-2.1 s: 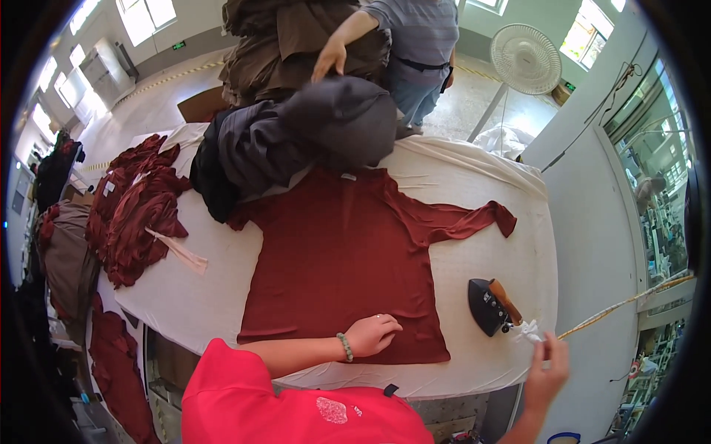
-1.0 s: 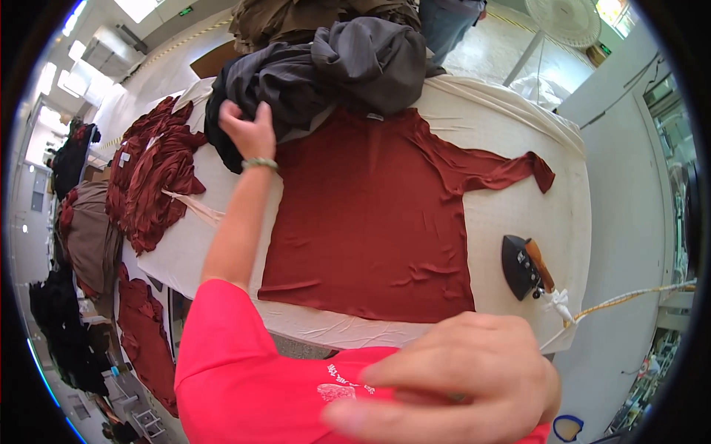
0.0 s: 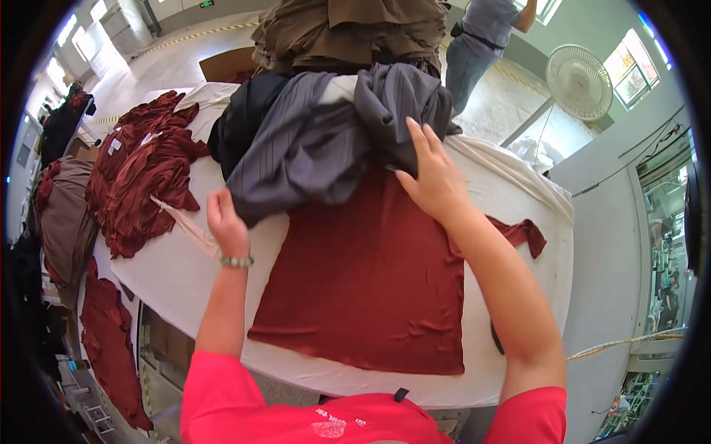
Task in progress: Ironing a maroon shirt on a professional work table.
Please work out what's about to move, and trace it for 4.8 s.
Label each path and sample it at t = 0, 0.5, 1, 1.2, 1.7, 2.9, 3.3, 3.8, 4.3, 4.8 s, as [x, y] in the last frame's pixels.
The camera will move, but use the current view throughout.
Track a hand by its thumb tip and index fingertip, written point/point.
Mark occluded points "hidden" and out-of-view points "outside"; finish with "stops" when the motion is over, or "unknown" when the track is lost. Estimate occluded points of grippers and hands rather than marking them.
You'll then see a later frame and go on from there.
maroon long-sleeved shirt: [367, 272] [367, 272] [367, 272] [367, 272] [367, 272] [366, 276] [384, 280] [375, 292] stops
gray pinstriped trousers: [294, 155] [309, 179] [250, 174] [256, 189] [393, 204] [239, 129] [425, 211] stops
gray pinstriped trousers: [402, 111] [430, 102] [510, 298] [499, 326] [457, 259] hidden hidden hidden hidden hidden
left hand: [221, 190]/[231, 194] [281, 240]/[277, 236] [188, 136]/[201, 134] [156, 141]/[172, 133] [397, 206]/[374, 117] [214, 188]/[209, 175] [362, 256]/[359, 239] [450, 248]/[456, 245] [462, 248]/[460, 244] [459, 242]/[456, 240]
right hand: [405, 170]/[413, 120] [507, 81]/[500, 81] unknown

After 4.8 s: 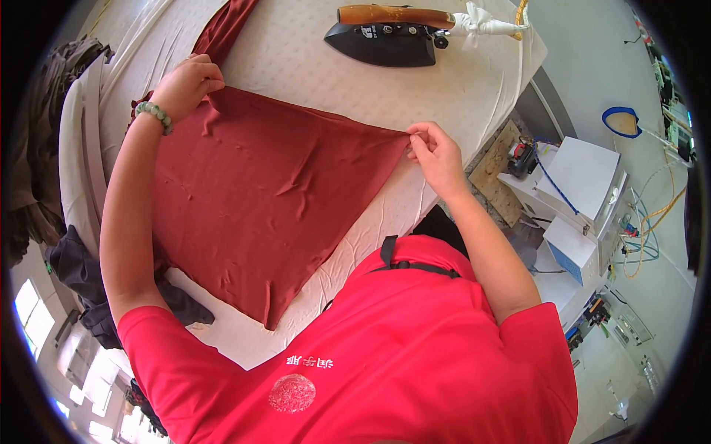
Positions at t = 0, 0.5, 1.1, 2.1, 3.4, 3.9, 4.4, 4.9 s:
maroon long-sleeved shirt: [258, 186] [259, 186] [259, 181] [255, 180] [269, 189] [244, 182] [250, 187] [254, 196]
black steam iron with wooden handle: [387, 38] [387, 38] [387, 38] [387, 38] [387, 38] [387, 38] [387, 38] [371, 42]
left hand: [216, 82]/[215, 83] [217, 81]/[214, 81] [217, 81]/[215, 80] [261, 82]/[264, 74] [331, 129]/[327, 125] [333, 129]/[329, 124] [388, 156]/[342, 125] [403, 157]/[344, 125]
right hand: [411, 141]/[408, 134] [408, 143]/[406, 136] [410, 139]/[404, 134] [404, 170]/[406, 172] [400, 164]/[402, 166] [401, 167]/[403, 170] [403, 166]/[406, 167] [372, 32]/[368, 8]

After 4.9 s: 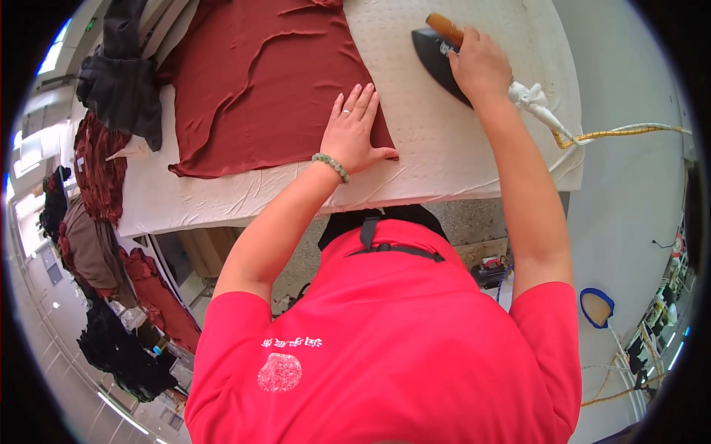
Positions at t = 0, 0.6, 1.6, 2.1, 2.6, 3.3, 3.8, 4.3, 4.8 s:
maroon long-sleeved shirt: [272, 83] [263, 80] [295, 103] [288, 103] [288, 103] [291, 96] [297, 106] [298, 102] [289, 85]
black steam iron with wooden handle: [447, 58] [415, 137] [365, 48] [370, 32] [390, 111] [414, 127] [308, 61] [438, 102] [437, 75]
left hand: [395, 153]/[375, 92] [387, 154]/[381, 91] [359, 5]/outside [369, 141]/[376, 103] [366, 197]/[380, 170] [255, 161]/[263, 163] [265, 169]/[273, 165] [244, 161]/[251, 156] [252, 163]/[258, 163]
right hand: [453, 51]/[466, 34] [414, 144]/[430, 125] [350, 35]/[394, 49] [371, 9]/[386, 18] [397, 107]/[410, 91] [421, 125]/[427, 96] [313, 65]/[324, 47] [437, 97]/[453, 76] [376, 142]/[396, 126]

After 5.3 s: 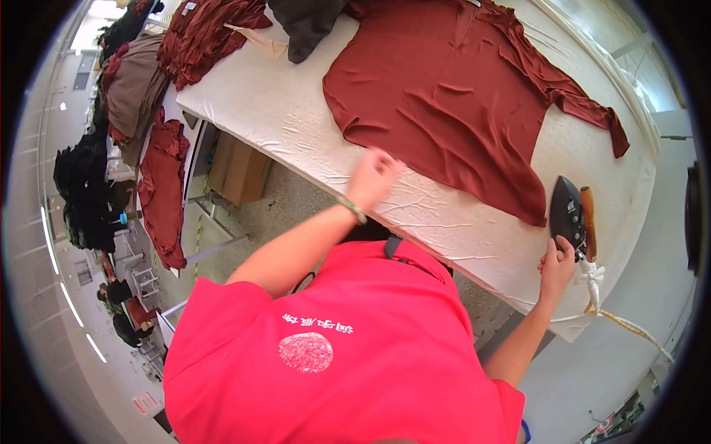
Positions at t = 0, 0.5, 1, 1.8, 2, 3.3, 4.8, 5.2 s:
maroon long-sleeved shirt: [444, 105] [449, 111] [457, 107] [430, 118] [428, 116] [430, 105] [440, 106] [426, 98]
black steam iron with wooden handle: [572, 218] [572, 218] [572, 218] [572, 218] [572, 218] [572, 218] [567, 206] [571, 233]
left hand: [399, 166]/[391, 166] [344, 107]/[342, 114] [386, 26]/[392, 32] [374, 30]/[374, 34] [375, 32]/[375, 36] [372, 38]/[357, 33] [349, 137]/[359, 92] [336, 167]/[338, 149]
right hand: [549, 238]/[552, 238] [350, 124]/[350, 136] [342, 156]/[338, 160] [362, 171]/[339, 175] [366, 167]/[339, 170] [345, 167]/[331, 177] [554, 198]/[583, 191] [576, 226]/[587, 236]

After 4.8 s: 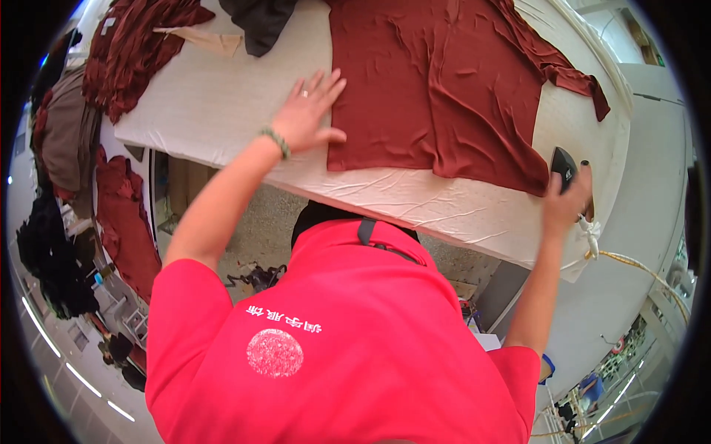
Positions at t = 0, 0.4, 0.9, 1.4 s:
maroon long-sleeved shirt: [439, 89] [430, 85] [425, 61] [415, 41]
black steam iron with wooden handle: [568, 178] [563, 192] [424, 138] [362, 96]
left hand: [339, 135]/[342, 81] [334, 174]/[334, 153] [333, 180]/[333, 169] [296, 89]/[297, 83]
right hand: [556, 172]/[582, 165] [569, 187]/[578, 193] [435, 139]/[451, 119] [369, 95]/[399, 93]

